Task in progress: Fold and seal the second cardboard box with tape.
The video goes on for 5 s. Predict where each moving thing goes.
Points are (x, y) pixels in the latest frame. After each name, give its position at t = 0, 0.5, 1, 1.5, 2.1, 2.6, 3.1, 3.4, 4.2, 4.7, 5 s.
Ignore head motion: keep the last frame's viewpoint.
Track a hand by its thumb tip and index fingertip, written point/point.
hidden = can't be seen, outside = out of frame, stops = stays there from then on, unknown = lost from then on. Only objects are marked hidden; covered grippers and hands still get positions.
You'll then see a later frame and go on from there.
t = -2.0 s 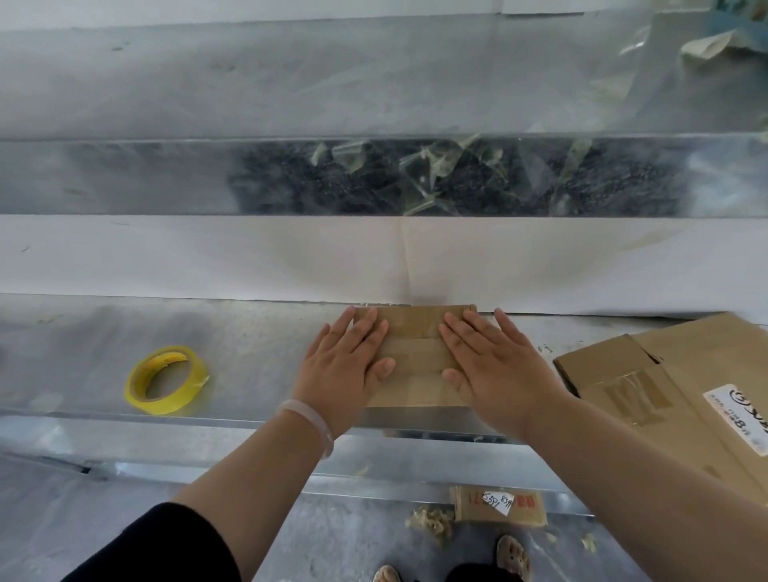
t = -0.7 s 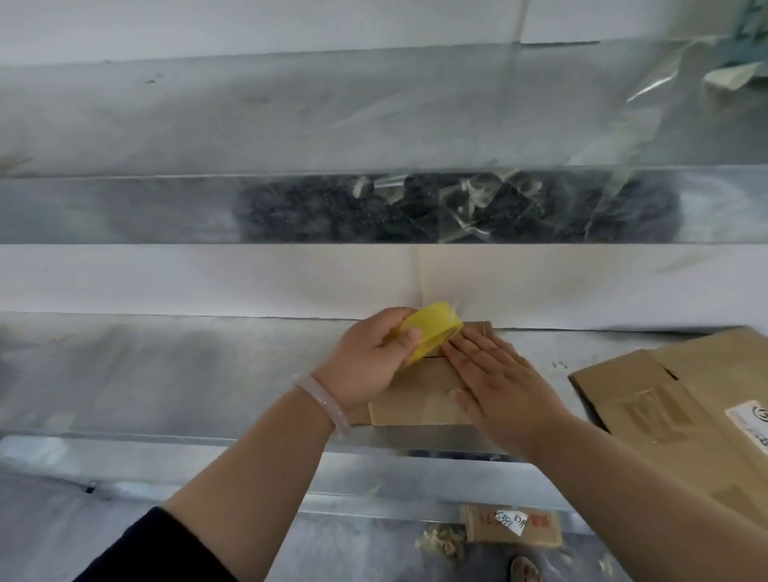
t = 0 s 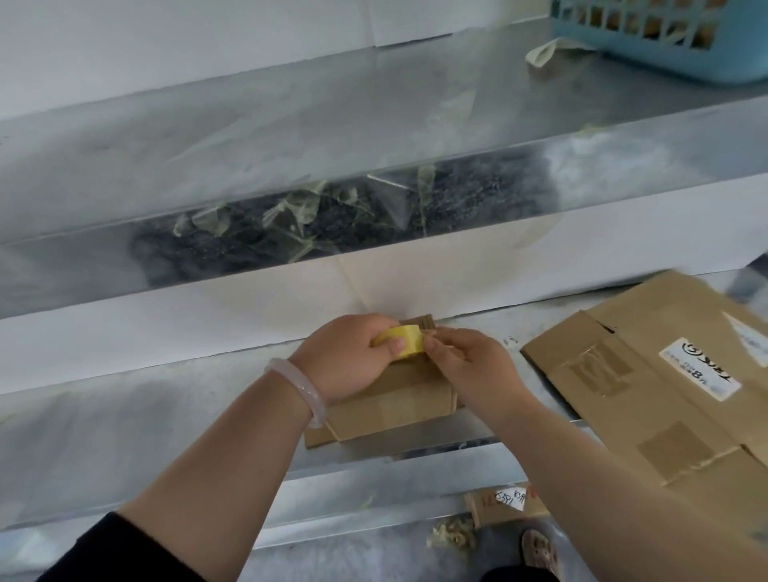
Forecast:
yellow tape roll: (400, 342) (411, 340) (421, 336) (406, 337) (388, 334) (382, 337) (406, 339) (405, 340) (366, 344) (390, 340) (401, 337)
left hand: (405, 333)/(410, 333) (418, 330)/(411, 344) (442, 329)/(402, 356) (422, 307)/(400, 334) (378, 317)/(385, 321) (383, 305)/(385, 311) (428, 320)/(418, 321) (425, 316)/(407, 328) (397, 316)/(369, 324) (423, 326)/(393, 315) (405, 322)/(404, 313)
right hand: (425, 335)/(417, 333) (443, 318)/(441, 335) (468, 317)/(462, 331) (451, 306)/(444, 320) (450, 308)/(444, 320) (453, 308)/(446, 319) (501, 305)/(491, 316) (500, 305)/(493, 312) (449, 315)/(440, 325) (476, 315)/(465, 318) (490, 317)/(479, 320)

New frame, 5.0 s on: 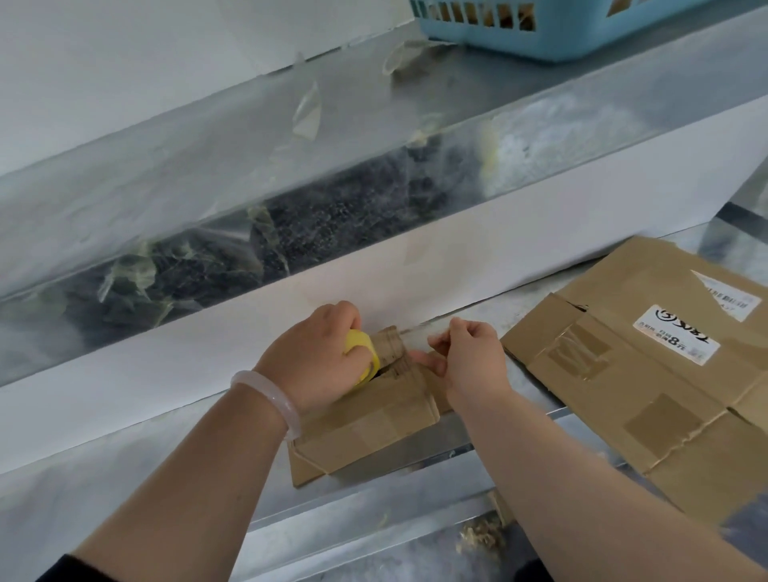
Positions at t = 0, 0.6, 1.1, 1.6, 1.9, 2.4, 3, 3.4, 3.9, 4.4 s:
yellow tape roll: (359, 358) (374, 352) (374, 352) (372, 350) (367, 346) (354, 356) (330, 365) (303, 375) (296, 376) (262, 403)
left hand: (360, 341)/(359, 332) (381, 347)/(375, 333) (384, 349)/(377, 332) (380, 347)/(374, 329) (379, 346)/(373, 333) (376, 356)/(375, 324) (351, 371)/(326, 348) (318, 382)/(309, 363) (310, 373)/(307, 351) (291, 397)/(288, 354)
right hand: (454, 319)/(443, 323) (436, 348)/(434, 357) (431, 368)/(432, 360) (402, 368)/(406, 339) (381, 385)/(385, 301) (368, 392)/(366, 316) (373, 385)/(363, 328) (362, 409)/(360, 341) stops

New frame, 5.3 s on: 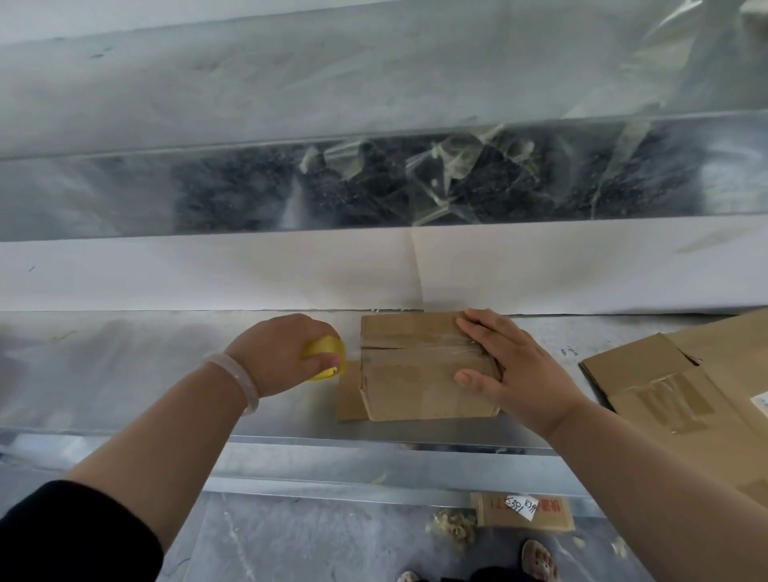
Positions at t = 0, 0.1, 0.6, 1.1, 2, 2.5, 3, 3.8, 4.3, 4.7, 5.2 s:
yellow tape roll: (323, 356) (326, 358) (344, 359) (345, 362) (336, 371) (327, 370) (316, 379) (313, 402) (330, 399) (340, 395) (335, 408)
left hand: (338, 353)/(340, 340) (341, 357)/(343, 343) (362, 358)/(348, 357) (359, 355)/(347, 353) (345, 365)/(345, 326) (340, 367)/(341, 343) (335, 368)/(336, 327) (338, 370)/(338, 356) (353, 365)/(351, 361) (352, 360)/(357, 368) (350, 367)/(357, 373)
right hand: (453, 371)/(456, 315) (460, 369)/(459, 307) (451, 359)/(443, 319) (386, 392)/(383, 306) (388, 386)/(371, 324) (389, 384)/(364, 332) (388, 383)/(364, 333) (389, 383)/(365, 331) (389, 382)/(365, 331) (397, 373)/(383, 325) (538, 379)/(529, 361)

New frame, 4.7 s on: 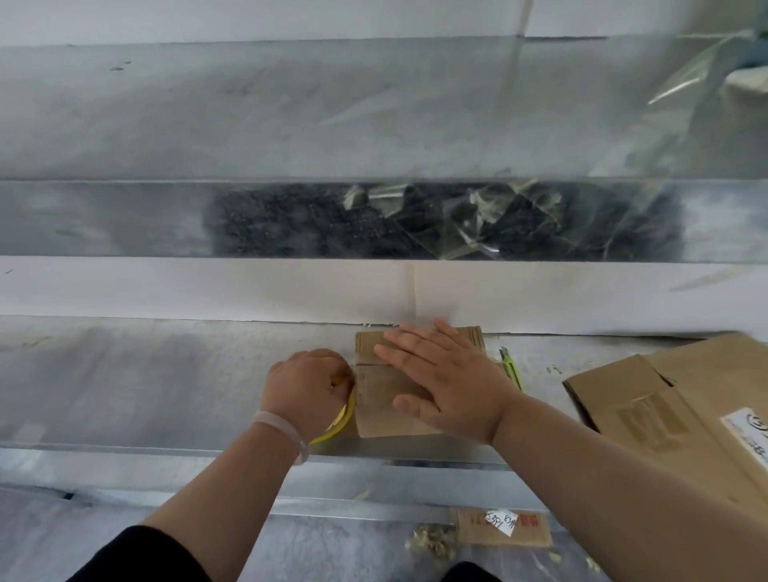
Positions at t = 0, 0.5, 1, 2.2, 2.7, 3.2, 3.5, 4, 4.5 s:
small brown cardboard box: (419, 380) (438, 376) stops
yellow tape roll: (332, 410) (328, 423) (322, 422) (302, 411) stops
green utility knife: (511, 371) (511, 372) (545, 399) (328, 391) (340, 390) (340, 389) (338, 387) (338, 397) (340, 386)
left hand: (346, 375)/(350, 383) (343, 382)/(350, 388) (347, 376)/(352, 380) (335, 377)/(337, 377) stops
right hand: (392, 390)/(378, 342) (525, 397)/(515, 379) (541, 431)/(553, 385) (328, 419)/(331, 376) (353, 445)/(351, 379) (358, 447)/(355, 377) (351, 437)/(347, 379) (347, 431)/(354, 375) (356, 445)/(353, 368)

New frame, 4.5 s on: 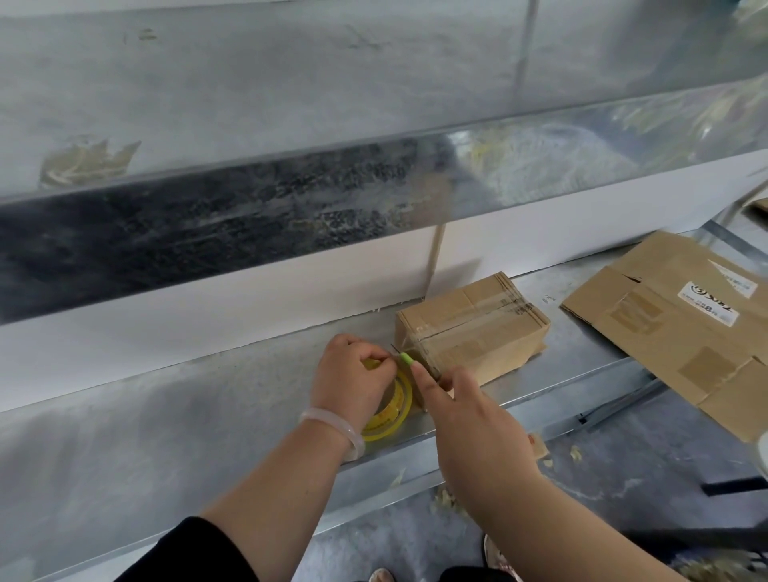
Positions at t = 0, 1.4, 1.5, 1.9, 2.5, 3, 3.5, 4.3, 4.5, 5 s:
small brown cardboard box: (472, 332) (472, 332) (472, 332) (472, 332) (489, 317) (476, 319) (470, 322) (484, 315) (495, 324) (488, 304)
yellow tape roll: (384, 402) (345, 353) (344, 362) (340, 401) stops
green utility knife: (413, 365) (577, 314) (563, 316) (548, 306) (558, 303) (568, 301) stops
left hand: (394, 357)/(395, 358) (371, 350)/(364, 362) (380, 361)/(372, 373) (381, 413)/(372, 422) (447, 326)/(413, 306) (470, 291)/(419, 308) (431, 308)/(410, 312) (448, 350)/(416, 330) (448, 376)/(393, 350) (473, 386)/(448, 371)
right hand: (450, 413)/(421, 343) (594, 350)/(576, 313) (585, 354)/(563, 317) (565, 339)/(547, 311) (542, 289)/(528, 263) (488, 281)/(507, 264) (509, 281)/(506, 264) (543, 305)/(539, 253) (559, 328)/(549, 267) (552, 350)/(530, 287)

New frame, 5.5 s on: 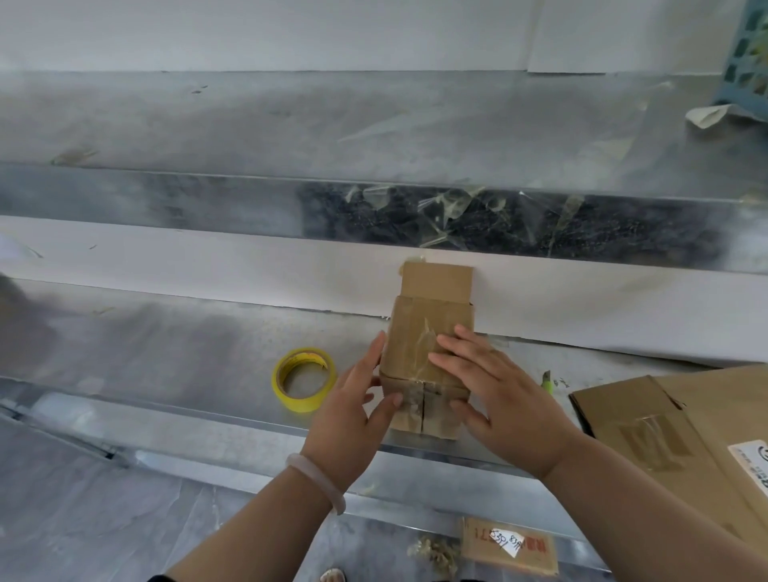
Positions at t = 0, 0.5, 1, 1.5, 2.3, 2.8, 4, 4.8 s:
yellow tape roll: (305, 379) (304, 379) (339, 321) (371, 350) (345, 373) (328, 382) (359, 374) (362, 377)
left hand: (397, 394)/(381, 335) (293, 428)/(299, 407) (340, 359)/(342, 339) (380, 384)/(385, 359) (356, 365)/(343, 373) (350, 378)/(342, 370) (381, 377)/(380, 345) (384, 376)/(384, 344)
right hand: (453, 401)/(435, 353) (434, 405)/(425, 358) (386, 345)/(380, 301) (431, 348)/(430, 354) (482, 350)/(472, 360) (520, 369)/(508, 383) (478, 389)/(472, 400) (445, 378)/(466, 321)

